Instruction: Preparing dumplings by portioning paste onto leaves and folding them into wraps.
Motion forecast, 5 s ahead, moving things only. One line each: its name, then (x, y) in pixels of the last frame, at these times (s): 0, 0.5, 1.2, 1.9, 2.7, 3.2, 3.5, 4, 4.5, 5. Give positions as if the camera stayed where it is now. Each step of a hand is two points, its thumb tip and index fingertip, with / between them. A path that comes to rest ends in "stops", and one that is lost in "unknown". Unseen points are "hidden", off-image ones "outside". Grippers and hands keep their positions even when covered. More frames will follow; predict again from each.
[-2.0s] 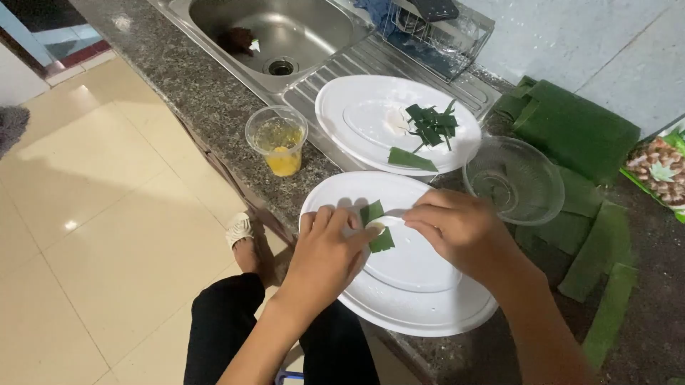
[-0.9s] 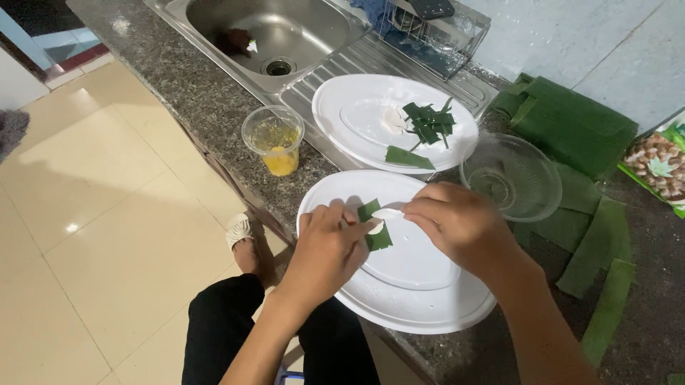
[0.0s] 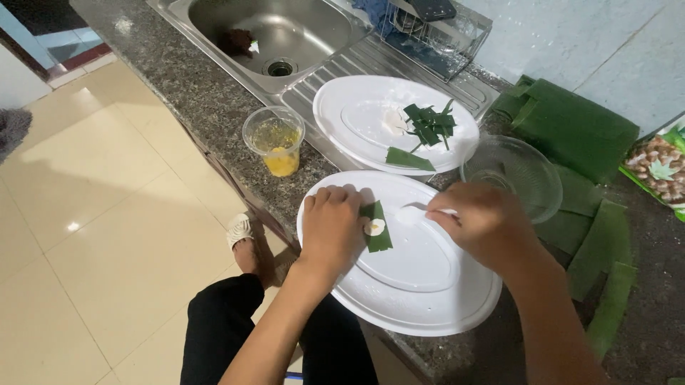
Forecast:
white plastic spoon: (430, 210) (429, 232) (419, 264) stops
small banana leaf dumpling wrap: (376, 227) (380, 209) (387, 222) (368, 199) (370, 205) (370, 204) (370, 206) (368, 214) (369, 223) (364, 190)
left hand: (361, 222)/(356, 207) (359, 208)/(357, 207) (382, 228)/(380, 216) (362, 200)/(368, 177) (352, 185)/(366, 187) (371, 196)/(365, 188) (370, 200)/(358, 184) (368, 206)/(368, 198) (367, 217)/(370, 210) (357, 185)/(355, 185)
right hand: (426, 210)/(430, 204) (438, 212)/(444, 211) (396, 200)/(391, 183) (385, 192)/(374, 180) (392, 192)/(373, 193) (396, 197)/(369, 178) (377, 194)/(374, 187) (378, 202)/(375, 200) (376, 207)/(369, 198) (372, 211)/(368, 197)

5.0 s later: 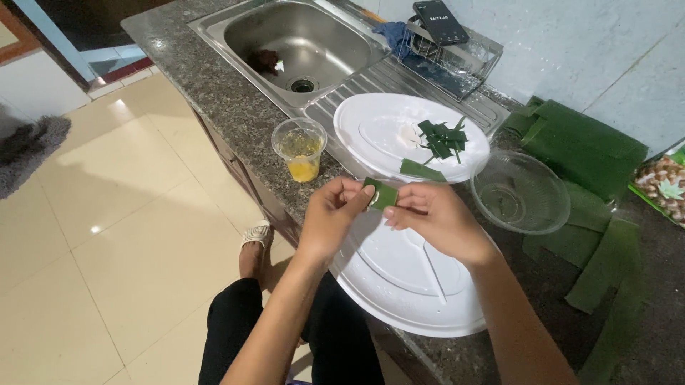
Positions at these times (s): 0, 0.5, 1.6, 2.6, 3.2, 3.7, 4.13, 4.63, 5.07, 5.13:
small banana leaf dumpling wrap: (380, 196) (380, 204) (386, 205) (387, 211) (384, 200) (387, 198) (384, 204) stops
long banana leaf strip: (616, 326) (616, 326) (616, 326) (616, 326) (616, 326) (616, 326) (616, 326) (623, 322) (592, 313) (586, 311)
left hand: (374, 191)/(372, 191) (385, 209)/(388, 209) (386, 202)/(386, 199) (386, 208)/(383, 200) (396, 213)/(371, 188) (386, 199)/(372, 184) (370, 201)/(387, 197) (372, 206)/(389, 204) (369, 211)/(386, 201) (375, 208)/(391, 196)
right hand: (387, 215)/(384, 203) (394, 201)/(385, 193) (396, 201)/(390, 195) (392, 204)/(390, 202) (389, 197)/(388, 189) (391, 196)/(393, 192) (651, 267)/(643, 260) (629, 285)/(638, 293) unknown

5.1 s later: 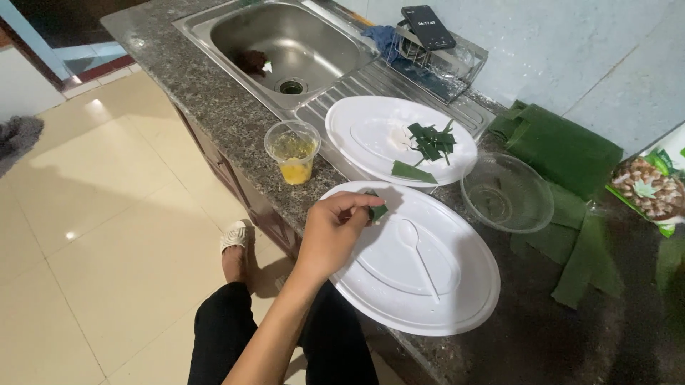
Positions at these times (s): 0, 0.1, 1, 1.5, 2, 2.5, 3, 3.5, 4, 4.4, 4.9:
small banana leaf dumpling wrap: (376, 209) (380, 205) (374, 175) (376, 175) (346, 156) (324, 150) (356, 165) (378, 188) (392, 215) (391, 207) (391, 218)
long banana leaf strip: (578, 305) (572, 303) (375, 242) (385, 245) (402, 194) (353, 172) (553, 274) stops
thin banana leaf tie: hidden hidden hidden hidden (422, 169) hidden hidden hidden (400, 186) (383, 212) (390, 201)
left hand: (365, 212)/(381, 201) (371, 209)/(386, 196) (385, 187)/(385, 180) (386, 189)/(388, 183) (352, 163)/(354, 156) (314, 148)/(321, 143) (352, 167)/(358, 156) (375, 191)/(382, 181) (385, 217)/(390, 209) (389, 211)/(392, 202) (388, 219)/(390, 216)

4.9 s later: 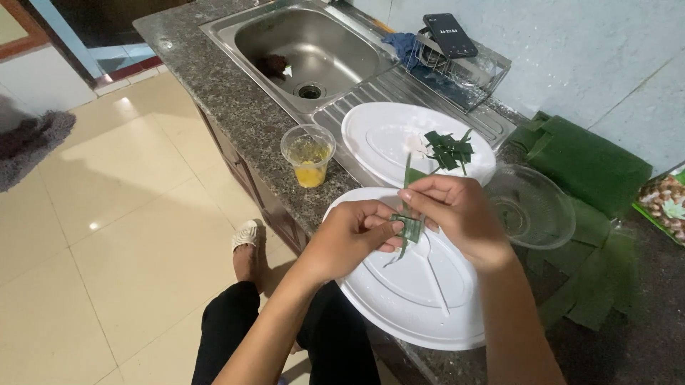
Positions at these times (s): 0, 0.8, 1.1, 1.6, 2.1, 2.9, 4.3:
small banana leaf dumpling wrap: (406, 227) (403, 222) (393, 209) (389, 178) (388, 180) (389, 212) (396, 235)
thin banana leaf tie: (406, 210) (400, 214) (397, 213) (390, 199) (387, 205) (386, 210) (408, 221)
left hand: (403, 228)/(405, 225) (398, 224)/(399, 227) (389, 213)/(392, 216) (384, 177)/(388, 184) (384, 178)/(387, 183) (379, 210)/(381, 217) (381, 250)/(382, 247)
right hand: (408, 196)/(402, 197) (404, 189)/(402, 187) (403, 198)/(399, 195) (397, 223)/(392, 213) (395, 233)/(399, 214) (399, 202)/(392, 188) (401, 234)/(405, 227)

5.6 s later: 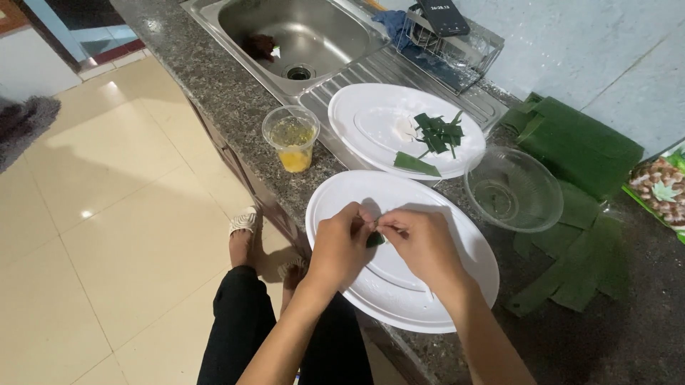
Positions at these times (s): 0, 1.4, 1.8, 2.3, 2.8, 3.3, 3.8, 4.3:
left hand: (370, 228)/(371, 225) (370, 227)/(372, 235) (373, 232)/(376, 234) (370, 235)/(370, 238) (361, 240)/(363, 239) (350, 240)/(350, 239) (352, 237)/(350, 235) (360, 234)/(360, 230)
right hand: (382, 229)/(376, 222) (383, 237)/(382, 229) (383, 236)/(381, 232) (386, 238)/(381, 230) (390, 230)/(385, 225) (392, 233)/(382, 229) (392, 237)/(375, 231) (397, 242)/(377, 244)

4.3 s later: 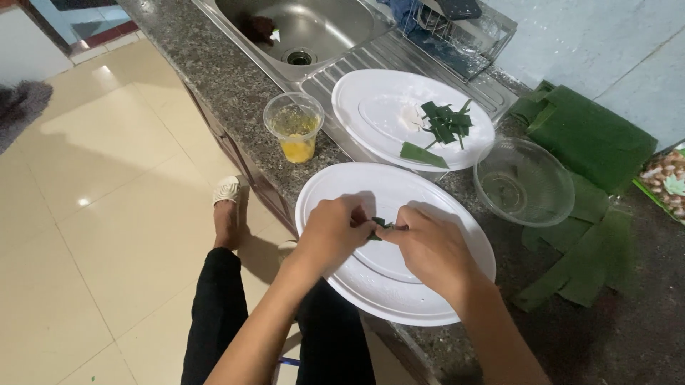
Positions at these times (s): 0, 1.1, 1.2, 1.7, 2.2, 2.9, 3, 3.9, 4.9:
small banana leaf dumpling wrap: (378, 228) (378, 231) (378, 231) (378, 232) (384, 209) (380, 207) (380, 207) (386, 200) (438, 166)
thin banana leaf tie: (380, 227) (382, 230) (382, 230) (379, 231) (387, 208) (383, 206) (383, 206) (387, 199) (441, 167)
left hand: (366, 227)/(366, 223) (367, 228)/(366, 224) (367, 229)/(364, 223) (370, 229)/(369, 219) (386, 209)/(383, 211) (382, 206)/(378, 206) (381, 205)/(377, 205) (380, 200)/(365, 193) (438, 164)/(415, 147)
right hand: (403, 236)/(383, 237) (388, 239)/(385, 217) (387, 239)/(385, 220) (383, 243)/(382, 224) (394, 223)/(389, 201) (398, 208)/(393, 205) (397, 208)/(394, 206) (398, 205)/(400, 196) (453, 174)/(470, 162)

